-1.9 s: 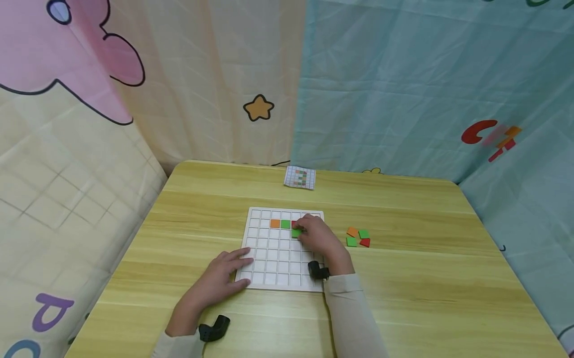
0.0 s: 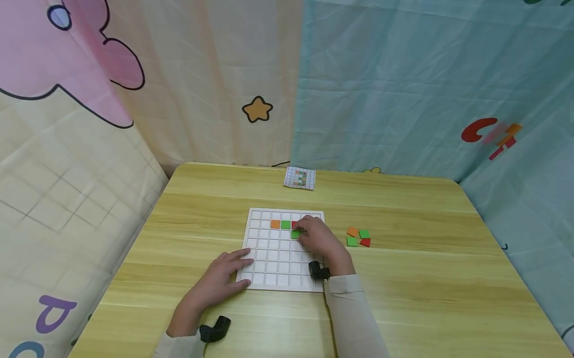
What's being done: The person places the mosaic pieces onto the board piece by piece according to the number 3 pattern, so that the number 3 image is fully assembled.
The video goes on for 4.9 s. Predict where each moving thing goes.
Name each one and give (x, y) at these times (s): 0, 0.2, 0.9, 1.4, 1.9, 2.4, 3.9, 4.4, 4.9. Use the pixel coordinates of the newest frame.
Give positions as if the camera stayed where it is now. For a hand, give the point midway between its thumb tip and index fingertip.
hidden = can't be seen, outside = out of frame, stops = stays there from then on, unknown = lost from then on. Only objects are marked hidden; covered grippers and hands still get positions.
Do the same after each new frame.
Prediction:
orange square tile: hidden hidden hidden (332, 238) (332, 238) (332, 237) (327, 236) (315, 237) (302, 241)
right hand: (294, 236) (297, 234) (319, 232) (327, 239) (328, 240) (329, 238) (323, 236) (312, 238) (298, 242)

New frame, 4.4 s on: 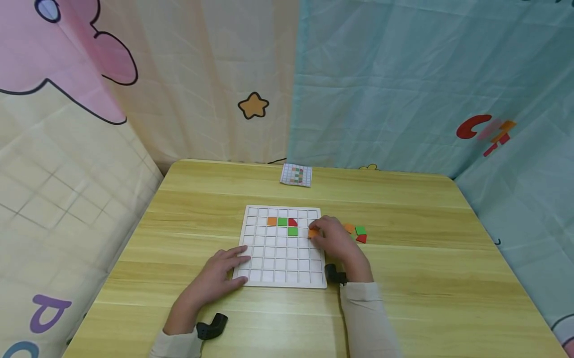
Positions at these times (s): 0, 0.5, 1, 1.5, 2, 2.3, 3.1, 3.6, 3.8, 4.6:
orange square tile: (312, 234) (299, 239) (292, 241) stops
right hand: (309, 235) (295, 239) (288, 242) (288, 243) (287, 244) (288, 243) (314, 231) (342, 225) (349, 223) (357, 230)

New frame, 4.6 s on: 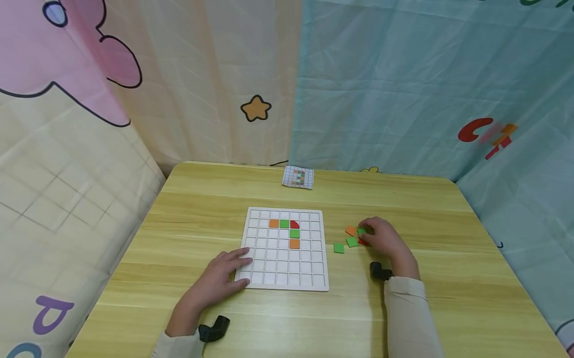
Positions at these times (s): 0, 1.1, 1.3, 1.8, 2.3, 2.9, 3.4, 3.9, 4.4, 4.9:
green square tile: (361, 232) (362, 229) (362, 229) (361, 228) (351, 225) (322, 224) (304, 227) (290, 234) (285, 240) (285, 242)
right hand: (359, 232) (359, 230) (359, 230) (359, 228) (348, 225) (318, 225) (299, 230) (285, 236) (280, 242) (280, 244)

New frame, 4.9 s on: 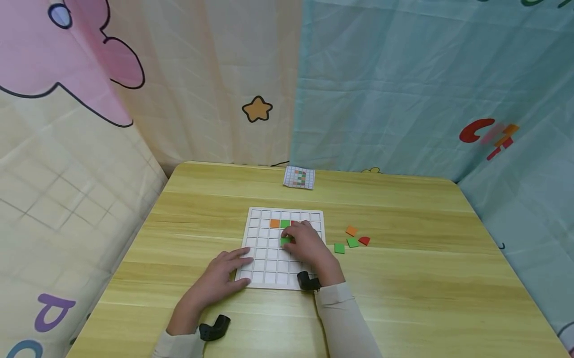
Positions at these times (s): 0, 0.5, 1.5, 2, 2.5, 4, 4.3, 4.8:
green square tile: (339, 249) (339, 249) (339, 249) hidden hidden (339, 247) (331, 245) (313, 244)
right hand: (280, 244) (280, 244) (281, 243) (299, 241) (321, 244) (336, 250) (327, 247) (309, 247)

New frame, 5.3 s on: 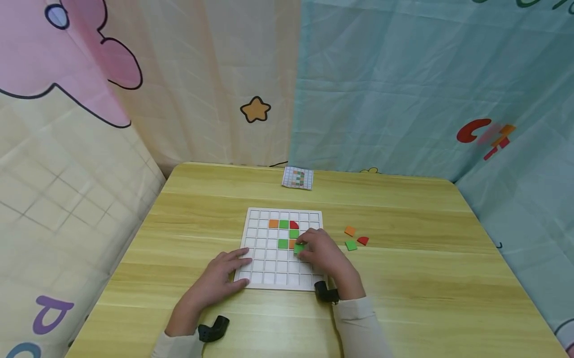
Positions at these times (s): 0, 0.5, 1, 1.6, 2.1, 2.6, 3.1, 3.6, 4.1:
right hand: (295, 253) (291, 256) (291, 257) (301, 250) (332, 245) (349, 246) stops

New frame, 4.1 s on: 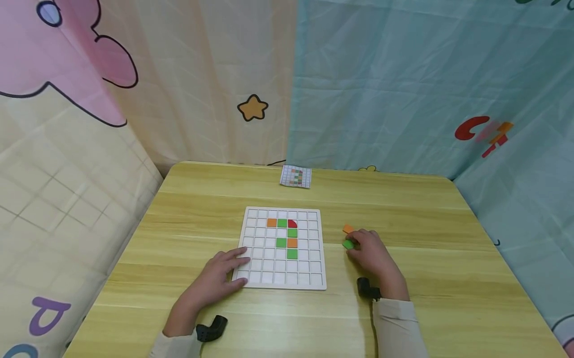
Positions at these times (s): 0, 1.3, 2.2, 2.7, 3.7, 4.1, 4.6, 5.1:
green square tile: (348, 244) (307, 247) (283, 259) (280, 264) stops
right hand: (347, 247) (305, 250) (281, 262) (279, 266) (293, 255) (327, 242) (351, 241) (362, 242)

